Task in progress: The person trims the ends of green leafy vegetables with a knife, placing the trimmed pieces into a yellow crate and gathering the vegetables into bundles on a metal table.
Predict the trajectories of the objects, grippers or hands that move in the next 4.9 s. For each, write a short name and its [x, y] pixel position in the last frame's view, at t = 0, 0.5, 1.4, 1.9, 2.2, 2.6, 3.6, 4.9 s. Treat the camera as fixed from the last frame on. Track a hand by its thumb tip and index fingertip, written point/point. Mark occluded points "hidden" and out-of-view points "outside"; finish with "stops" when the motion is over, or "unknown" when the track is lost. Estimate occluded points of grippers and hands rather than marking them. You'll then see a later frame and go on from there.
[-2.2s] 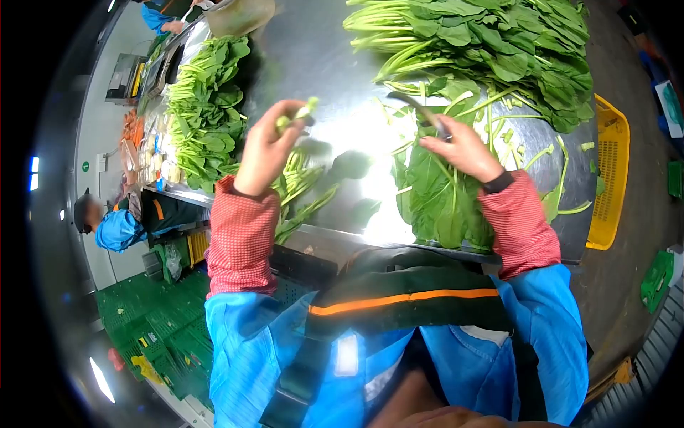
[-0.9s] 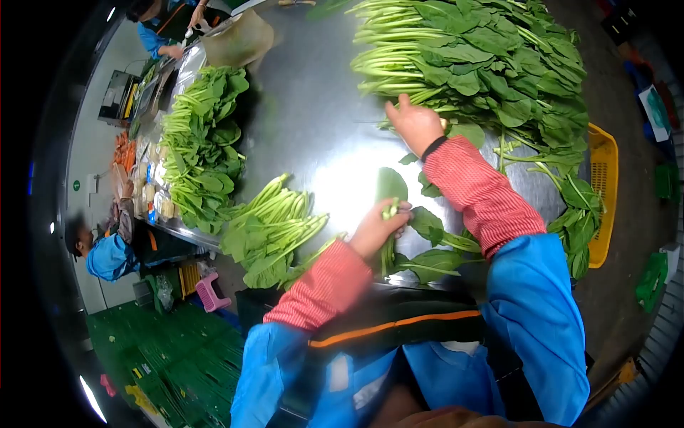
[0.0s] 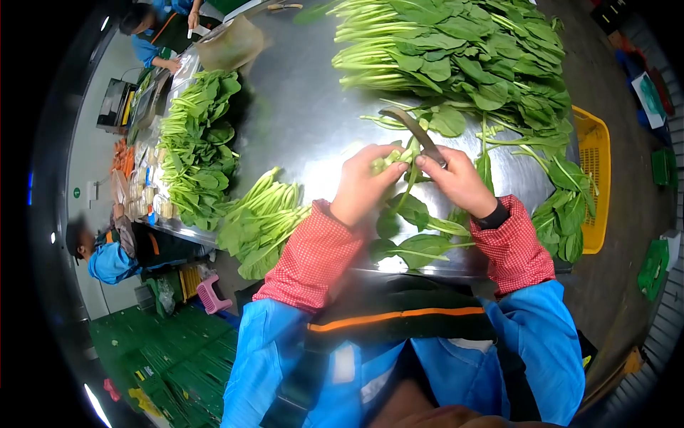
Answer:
curved knife: [417, 131] [444, 138] [384, 152] [359, 138] [372, 127] [453, 221] [490, 12] [461, 247]
small bunch of leafy stalks: [391, 171] [393, 175] [235, 153] [263, 204] [260, 213] [260, 213] hidden hidden
large bundle of leafy greens: hidden hidden hidden hidden hidden [431, 71] [430, 57] [420, 178]
few loose leaves: [415, 235] [415, 235] [415, 235] [415, 235] [415, 235] [432, 258] hidden hidden
left hand: [399, 166]/[400, 150] [419, 163]/[418, 150] [228, 140]/[224, 128] [282, 196]/[255, 177] [322, 218]/[307, 195] [392, 259]/[393, 228] [405, 74]/[421, 82] [372, 201]/[363, 187]
right hand: [417, 161]/[415, 159] [437, 170]/[442, 155] [392, 173]/[401, 167] [370, 154]/[376, 139] [376, 143]/[394, 127] [463, 234]/[477, 224] [487, 21]/[508, 16] [451, 248]/[459, 244]

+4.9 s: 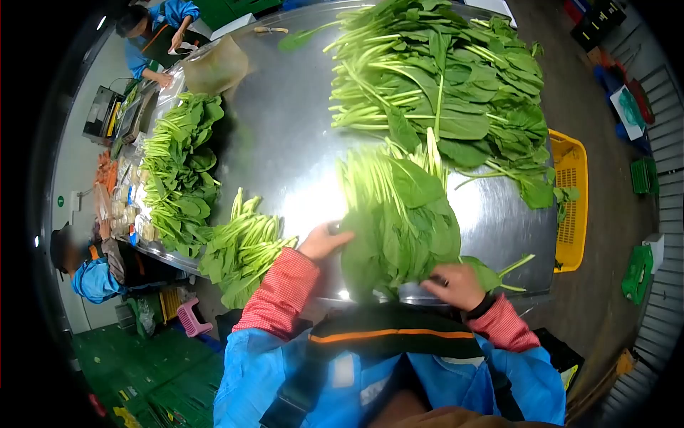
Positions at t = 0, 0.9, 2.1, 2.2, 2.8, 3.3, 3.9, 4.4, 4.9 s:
curved knife: [438, 280] [527, 175] [541, 217] [537, 216] [484, 162] [489, 157] [519, 199] [559, 192] [554, 193]
large bundle of leafy greens: [398, 214] [420, 206] stops
small bunch of leafy stalks: hidden [457, 226] [509, 273] [504, 273] [476, 269] [445, 233] [503, 259] [480, 236] [479, 245]
left hand: [351, 235]/[342, 221] [479, 194]/[471, 167] [519, 225]/[521, 225] [514, 228]/[511, 226] [471, 210]/[476, 211] [461, 205]/[460, 190] [515, 224]/[514, 211] [498, 217]/[495, 197] [496, 225]/[496, 201]
right hand: [428, 281]/[436, 277] [506, 198]/[505, 193] [532, 233]/[533, 231] [528, 237]/[529, 230] [481, 181]/[481, 178] [476, 184]/[486, 176] [534, 215]/[537, 209] [539, 217]/[536, 221] [533, 221]/[532, 225]

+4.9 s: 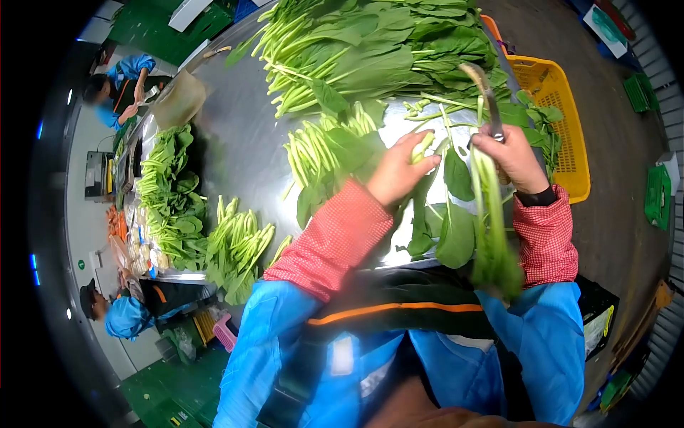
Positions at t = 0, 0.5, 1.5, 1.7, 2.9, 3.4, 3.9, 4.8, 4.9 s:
curved knife: [488, 98] [356, 123] [413, 125] [429, 128] [454, 113] [404, 130] [374, 127] [442, 118] [413, 123]
small bunch of leafy stalks: [415, 182] [253, 199] [231, 237] [231, 237] hidden hidden hidden hidden hidden
bunch of long leafy stalks: hidden hidden hidden hidden hidden hidden [369, 191] [390, 198] [410, 198]
left hand: [436, 156]/[431, 132] [274, 170]/[277, 154] [365, 130]/[348, 123] [386, 122]/[384, 121] [402, 152]/[389, 135] [363, 164]/[367, 158] [363, 140]/[362, 133] [400, 174]/[397, 166] [404, 179]/[398, 158]
right hand: [473, 139]/[475, 144] [364, 138]/[379, 131] [404, 156]/[404, 150] [421, 158]/[418, 154] [447, 145]/[453, 150] [396, 134]/[409, 124] [375, 153]/[380, 146] [432, 152]/[435, 159] [411, 156]/[420, 163]

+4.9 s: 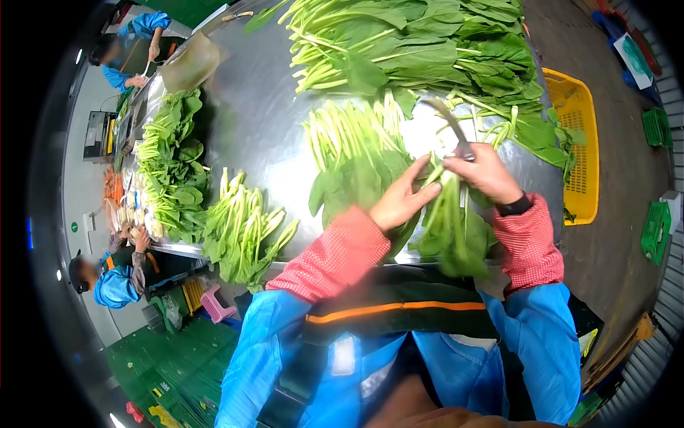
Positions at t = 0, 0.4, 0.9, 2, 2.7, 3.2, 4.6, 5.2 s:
curved knife: [454, 126] [368, 126] [433, 131] [448, 135] [361, 129] [413, 138] [485, 104] [393, 113]
bunch of long leafy stalks: [438, 203] [373, 198] [395, 186] [422, 212] [370, 209] [374, 185] [414, 214] [349, 205]
left hand: [435, 183]/[430, 159] [370, 148]/[372, 155] [420, 130]/[419, 123] [445, 182]/[444, 160] [346, 157]/[348, 159] [384, 123]/[383, 118] [447, 178]/[448, 150] [358, 145]/[353, 144]
right hand: [447, 160]/[454, 169] [383, 139]/[393, 133] [433, 159]/[436, 147] [446, 166]/[457, 172] [367, 149]/[388, 148] [414, 165]/[422, 160] [477, 135]/[476, 129] [396, 135]/[404, 132]

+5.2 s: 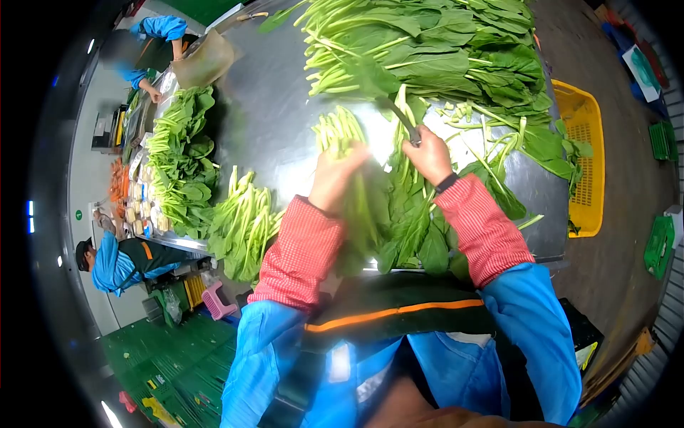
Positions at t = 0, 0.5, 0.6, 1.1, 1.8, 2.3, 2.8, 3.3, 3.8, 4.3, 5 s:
curved knife: [404, 120] [436, 142] [442, 140] [479, 122] [504, 126] [467, 118] [411, 113] [413, 114] [446, 133] [476, 115] [474, 120]
bunch of long leafy stalks: [358, 209] [409, 192] [418, 193] [427, 207] [421, 200] [375, 215] [345, 203] [378, 193] [404, 214] [409, 221] [409, 215]
left hand: [370, 150]/[364, 149] [429, 153]/[426, 142] [434, 156]/[432, 145] [457, 173]/[455, 149] [459, 166]/[450, 127] [388, 180]/[393, 171] [367, 158]/[366, 140] [394, 134]/[389, 119] [444, 163]/[439, 144] [449, 161]/[446, 150] [444, 161]/[425, 111]
right hand: [406, 141]/[415, 139] [441, 162]/[447, 158] [444, 165]/[448, 161] [466, 154]/[463, 157] [488, 157]/[492, 155] [465, 139]/[482, 126] [415, 136]/[421, 133] [415, 143]/[422, 136] [472, 145]/[478, 142] [460, 149]/[462, 143] [455, 157]/[456, 158]

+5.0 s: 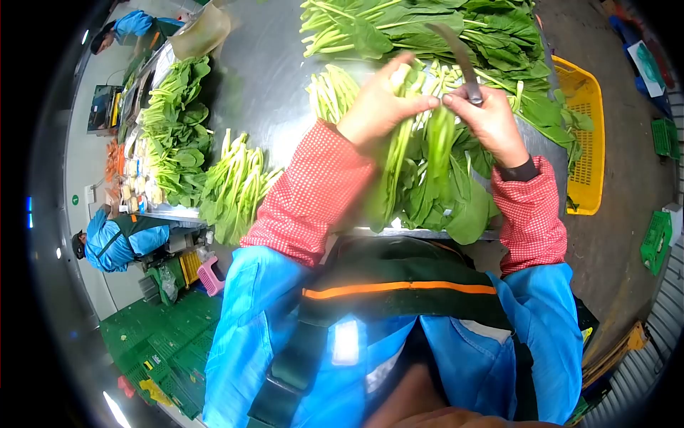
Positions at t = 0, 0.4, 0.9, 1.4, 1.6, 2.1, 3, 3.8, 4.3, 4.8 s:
curved knife: [465, 64] [432, 69] [349, 86] [397, 72] [418, 77] [445, 59] [355, 70] [433, 59] [393, 136] [426, 96]
bunch of long leafy stalks: [398, 150] [259, 147] [233, 172] [230, 175] [230, 175] hidden hidden hidden hidden hidden
handful of leafy greens: hidden hidden hidden [369, 110] [392, 131] [413, 142] [322, 143] [393, 128] [267, 126] [259, 170]
leaf and stem trimmings: [449, 193] [449, 193] [449, 193] [449, 193] [449, 193] [449, 193] [449, 193] [449, 193] [424, 186] [495, 170]
left hand: [435, 102]/[416, 57] [284, 112]/[290, 90] [252, 158]/[222, 142] [372, 69]/[373, 66] [401, 90]/[406, 83] [422, 109]/[408, 83] [333, 93]/[327, 85] [399, 80]/[402, 74] [231, 97]/[251, 86] [262, 129]/[261, 132]
right hand: [446, 99]/[448, 102] [425, 98]/[429, 104] [349, 103]/[369, 88] [391, 99]/[398, 98] [429, 84]/[433, 78] [433, 92]/[438, 94] [357, 97]/[366, 90] [426, 79]/[425, 78] [400, 144]/[415, 146] [436, 109]/[444, 102]

